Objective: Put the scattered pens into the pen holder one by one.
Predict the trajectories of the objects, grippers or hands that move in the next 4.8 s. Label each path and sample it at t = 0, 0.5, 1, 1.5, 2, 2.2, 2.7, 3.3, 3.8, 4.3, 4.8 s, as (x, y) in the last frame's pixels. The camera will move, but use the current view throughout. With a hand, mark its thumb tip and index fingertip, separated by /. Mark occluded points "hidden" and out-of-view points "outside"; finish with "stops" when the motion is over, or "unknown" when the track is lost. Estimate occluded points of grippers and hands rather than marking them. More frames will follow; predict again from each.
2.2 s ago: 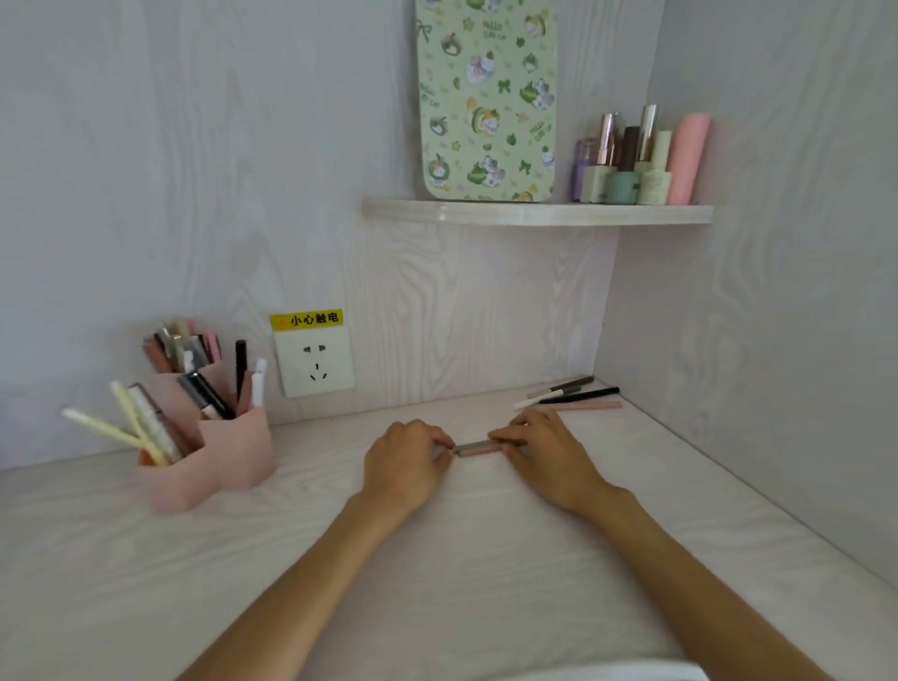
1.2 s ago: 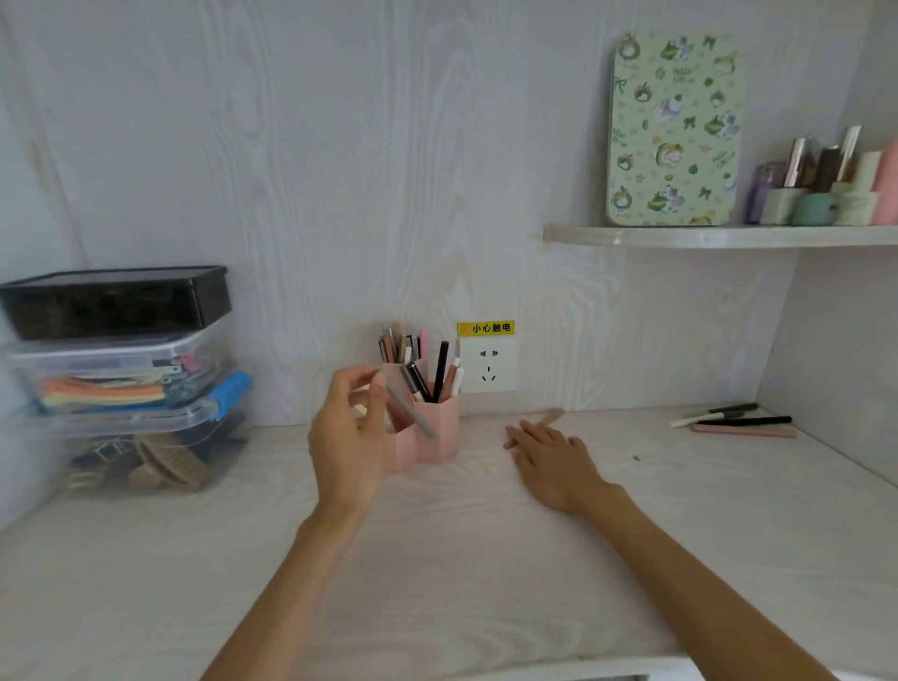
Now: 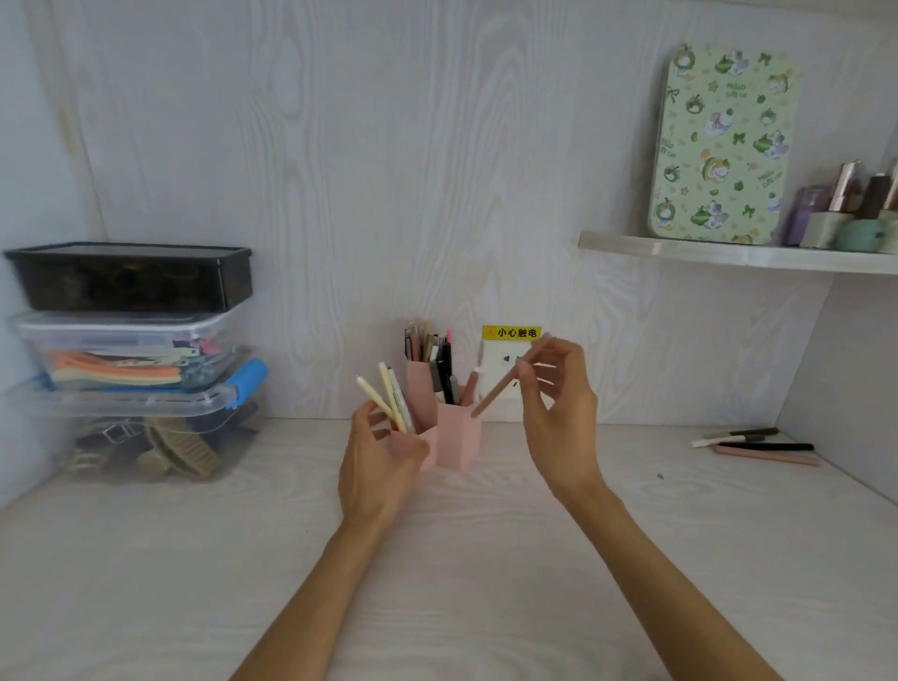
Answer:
dusty pink pen: (511, 375) (410, 398) stops
white pen with dark cap: (724, 441) (724, 441) (724, 441) (724, 441) (724, 441) (732, 440) (614, 463) (448, 349) (454, 390) (443, 392) (443, 392)
dusty pink pen: (766, 455) (766, 455) (766, 455) (766, 455) (766, 455) (755, 461) (682, 467) (539, 461) (562, 413) (527, 347) (406, 403)
left hand: (426, 441)/(384, 404) (424, 435)/(390, 412) (422, 439)/(386, 435) (611, 496)/(612, 477) (701, 438)/(691, 420) (709, 441)/(700, 437) (587, 461)/(591, 462) (423, 329)/(414, 309) (453, 398)/(458, 371) (403, 428)/(388, 415) (402, 422)/(383, 416)
right hand: (523, 361)/(530, 344) (410, 388)/(400, 362) (430, 376)/(407, 352) (714, 457)/(689, 446) (754, 469)/(743, 434) (757, 466)/(734, 447) (665, 468)/(663, 466) (540, 454)/(531, 450) (563, 417)/(561, 413) (540, 336)/(564, 292) (398, 376)/(400, 373)

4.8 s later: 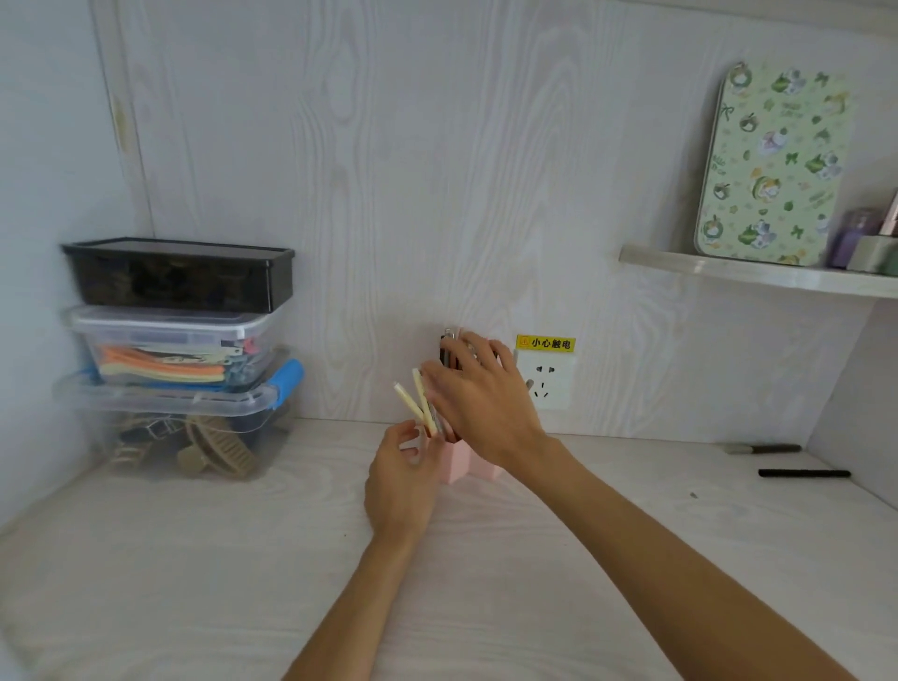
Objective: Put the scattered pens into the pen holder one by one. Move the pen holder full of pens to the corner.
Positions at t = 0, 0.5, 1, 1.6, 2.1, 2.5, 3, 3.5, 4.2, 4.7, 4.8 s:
brown pen with clear cap: (765, 448) (765, 448) (765, 448) (732, 466) (547, 490) (495, 472) (477, 464) (411, 381) (459, 406) (444, 400) (444, 400)
black pen: (804, 473) (804, 473) (804, 473) (797, 473) (637, 464) (556, 350) (508, 395) stops
left hand: (441, 430)/(420, 422) (489, 429)/(487, 417) (708, 452)/(713, 426) (706, 459)/(714, 455) (508, 485)/(526, 478) (461, 476)/(472, 468) (442, 442)/(443, 440) (378, 332)/(363, 323) (468, 368)/(462, 365) (419, 449)/(393, 419) (444, 478)/(408, 433)
right hand: (439, 384)/(440, 380) (655, 431)/(642, 410) (794, 488)/(782, 453) (788, 481)/(763, 460) (627, 454)/(613, 446) (577, 327)/(599, 289) (530, 382)/(532, 348) (486, 440)/(499, 413) stops

